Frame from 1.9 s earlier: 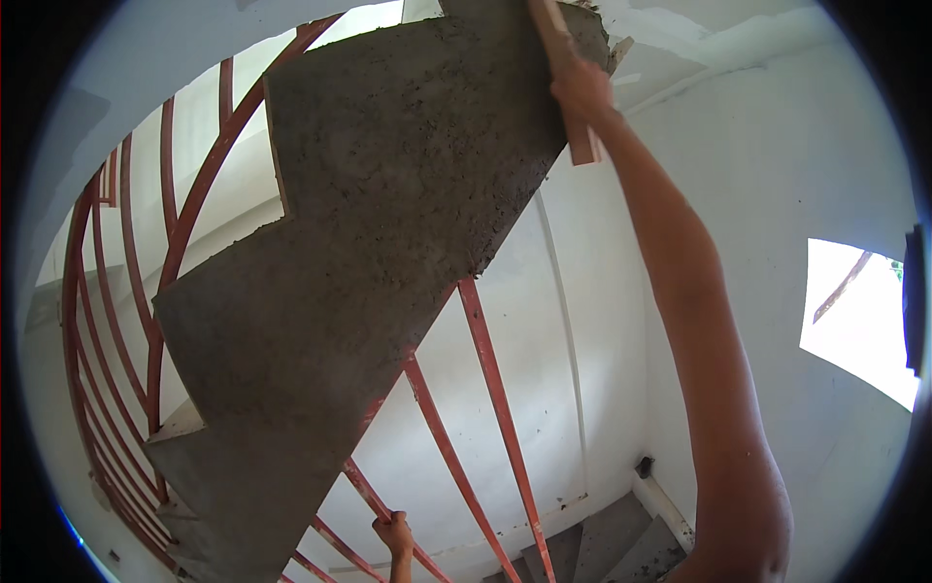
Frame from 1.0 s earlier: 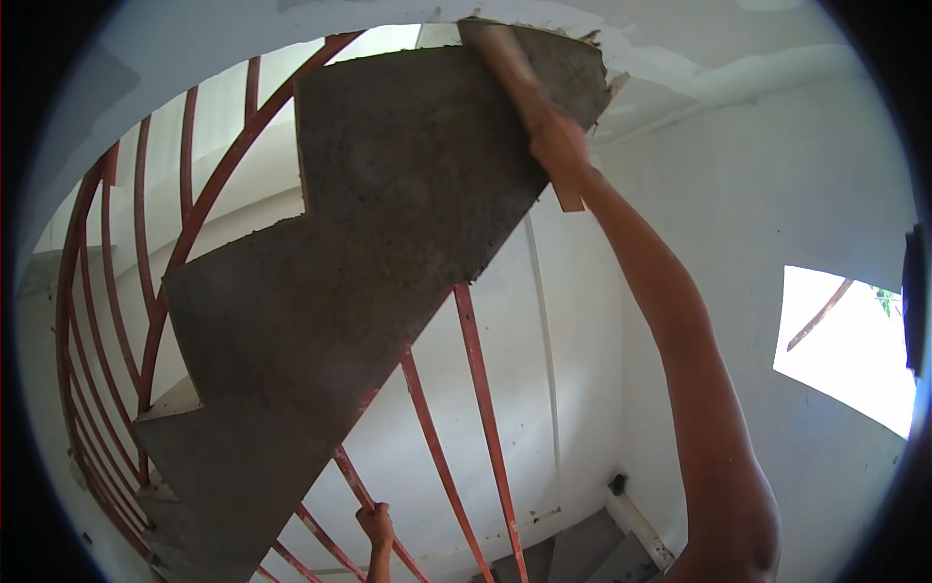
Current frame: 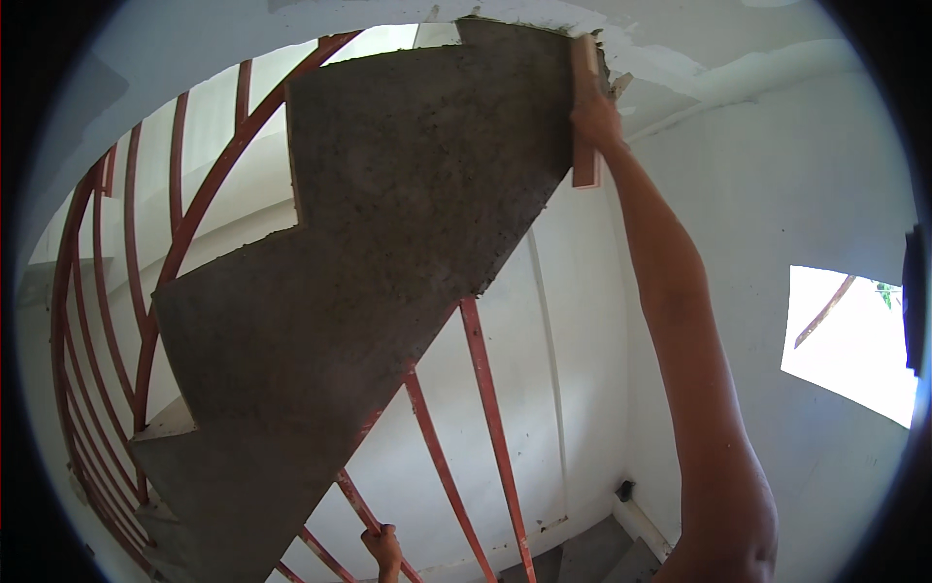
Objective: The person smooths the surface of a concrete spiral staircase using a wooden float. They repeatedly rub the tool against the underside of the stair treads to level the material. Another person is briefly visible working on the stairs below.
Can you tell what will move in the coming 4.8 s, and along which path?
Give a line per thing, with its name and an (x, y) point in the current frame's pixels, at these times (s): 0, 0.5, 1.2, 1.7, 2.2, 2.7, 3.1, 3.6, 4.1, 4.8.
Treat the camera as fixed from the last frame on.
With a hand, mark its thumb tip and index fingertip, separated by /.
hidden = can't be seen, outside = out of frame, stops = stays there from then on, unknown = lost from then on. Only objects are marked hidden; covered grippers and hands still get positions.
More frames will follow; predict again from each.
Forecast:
wooden float: (585, 111) (585, 114) (577, 112) (489, 104) (482, 103) (583, 104) (577, 109) (583, 103) (588, 101) (576, 116)
right hand: (576, 113)/(588, 106) (577, 124)/(587, 87) (569, 116)/(587, 87) (488, 116)/(499, 88) (462, 108)/(482, 84) (572, 99)/(601, 75) (571, 107)/(584, 91) (575, 96)/(596, 82) (577, 93)/(606, 69) (567, 118)/(577, 114)

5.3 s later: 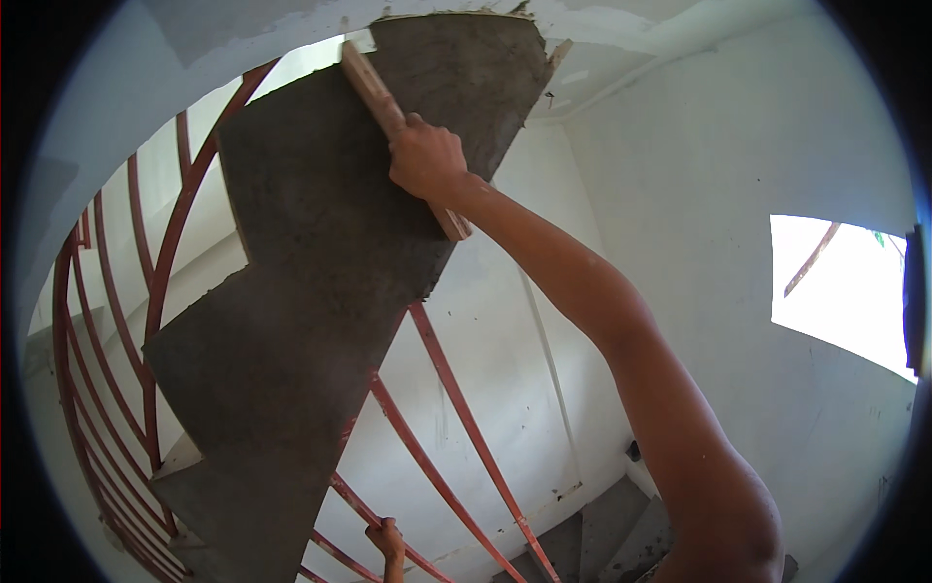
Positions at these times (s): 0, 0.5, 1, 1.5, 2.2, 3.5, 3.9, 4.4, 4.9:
wooden float: (402, 137) (547, 93) (481, 155) (587, 412) (624, 549) outside outside (644, 481) (448, 152)
left hand: (389, 520)/(391, 527) (391, 521)/(390, 529) (392, 518)/(393, 527) (387, 512)/(389, 522) (391, 507)/(395, 520) (378, 503)/(379, 511) (382, 499)/(385, 513) (398, 513)/(401, 528) (378, 491)/(376, 503)
right hand: (402, 151)/(402, 123) (537, 94)/(549, 67) (484, 175)/(478, 121) outside (622, 545)/(621, 537) outside outside (645, 490)/(660, 462) (437, 157)/(462, 114)

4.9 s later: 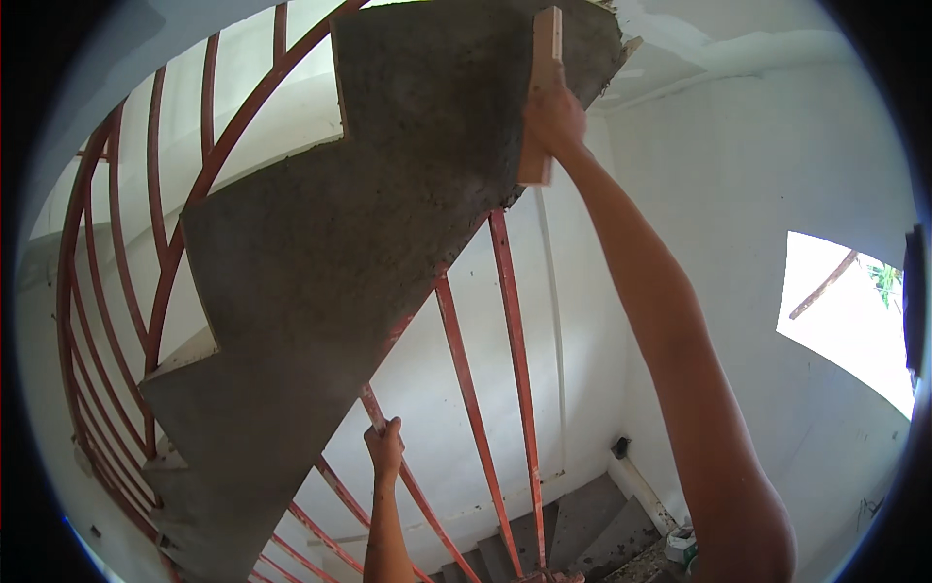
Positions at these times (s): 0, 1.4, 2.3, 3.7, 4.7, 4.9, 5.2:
wooden float: (542, 95) (491, 89) (588, 62) (589, 64) (492, 230) (662, 402) outside
left hand: (398, 419)/(394, 432) (397, 421)/(392, 433) (397, 422)/(393, 432) (391, 432)/(385, 442) (374, 414)/(375, 422) (380, 413)/(374, 426) (383, 411)/(376, 423)
right hand: (534, 96)/(558, 68) (484, 104)/(500, 58) (580, 68)/(594, 37) (579, 71)/(589, 54) (483, 180)/(494, 155) (670, 372)/(674, 353) outside

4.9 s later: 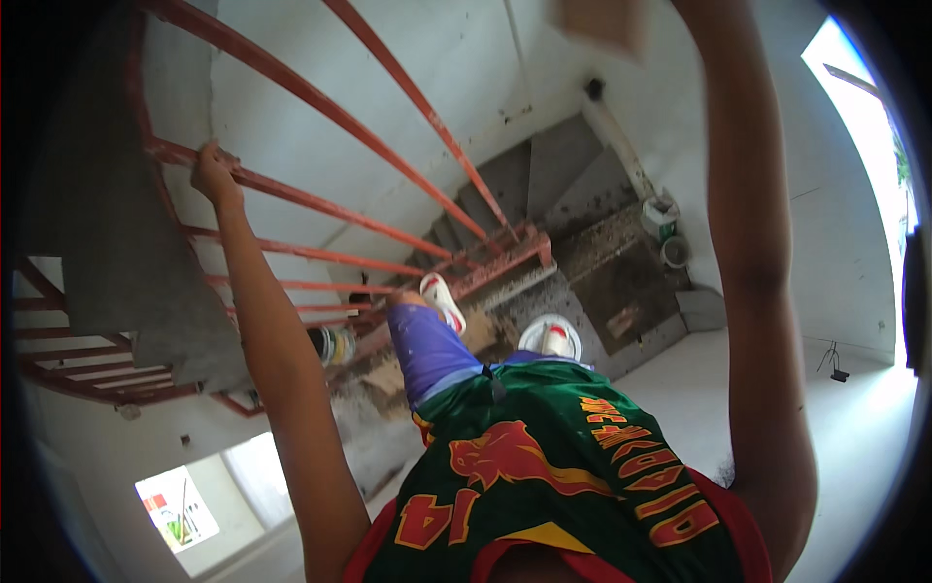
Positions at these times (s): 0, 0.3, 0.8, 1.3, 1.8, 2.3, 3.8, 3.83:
wooden float: (600, 20) (655, 319) (617, 303) (507, 204) (510, 64) hidden hidden hidden
left hand: (211, 150)/(210, 169) (207, 149)/(204, 168) (206, 167)/(212, 187) (215, 153)/(222, 170) (218, 156)/(224, 172) (222, 152)/(229, 169) (226, 139)/(230, 156) (226, 139)/(228, 155)
right hand: outside (653, 328)/(659, 323) (611, 300)/(612, 298) (518, 196)/(517, 190) (628, 274)/(626, 266) unknown

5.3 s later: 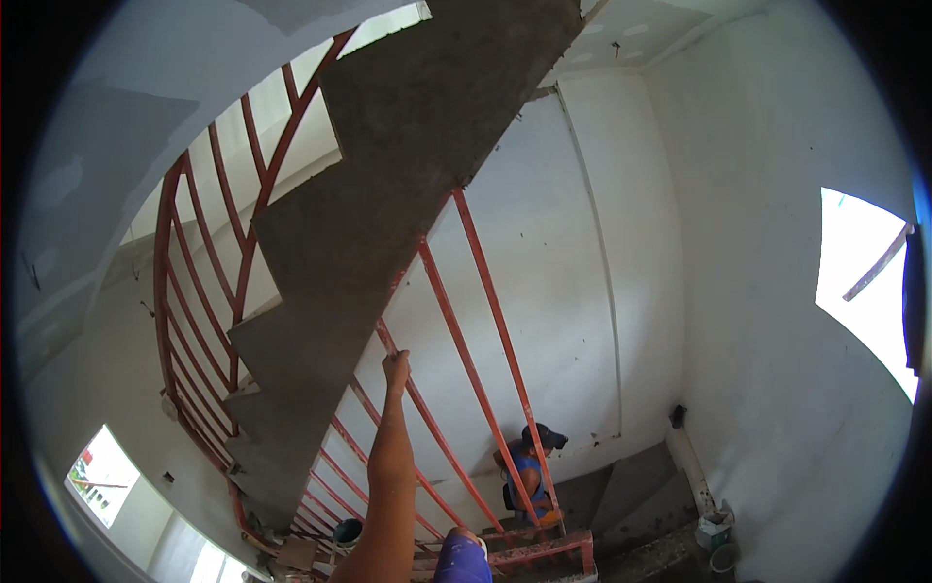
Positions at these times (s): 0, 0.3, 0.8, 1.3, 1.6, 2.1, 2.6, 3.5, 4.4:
wooden float: hidden hidden hidden hidden (620, 386) (600, 50) (590, 48) (513, 166) (561, 557)
right hand: outside outside outside outside (628, 416)/(642, 379) (592, 42)/(592, 48) (586, 44)/(589, 50) (526, 155)/(521, 142) (561, 565)/(566, 562)

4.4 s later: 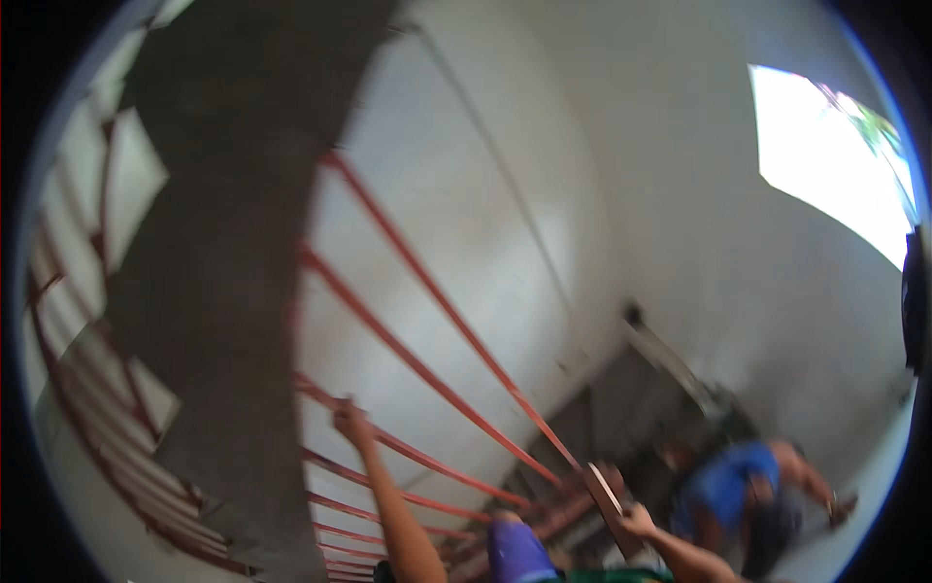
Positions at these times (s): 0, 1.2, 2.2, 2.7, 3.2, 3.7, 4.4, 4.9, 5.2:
wooden float: (612, 510) outside outside outside outside outside outside outside outside
left hand: (347, 397)/(352, 406) (352, 396)/(353, 406) (358, 397)/(357, 397) (356, 394)/(356, 397) (353, 400)/(362, 417) (363, 412)/(368, 415) (360, 399)/(368, 411) stops
right hand: (617, 518)/(618, 512) outside outside outside outside outside outside outside outside

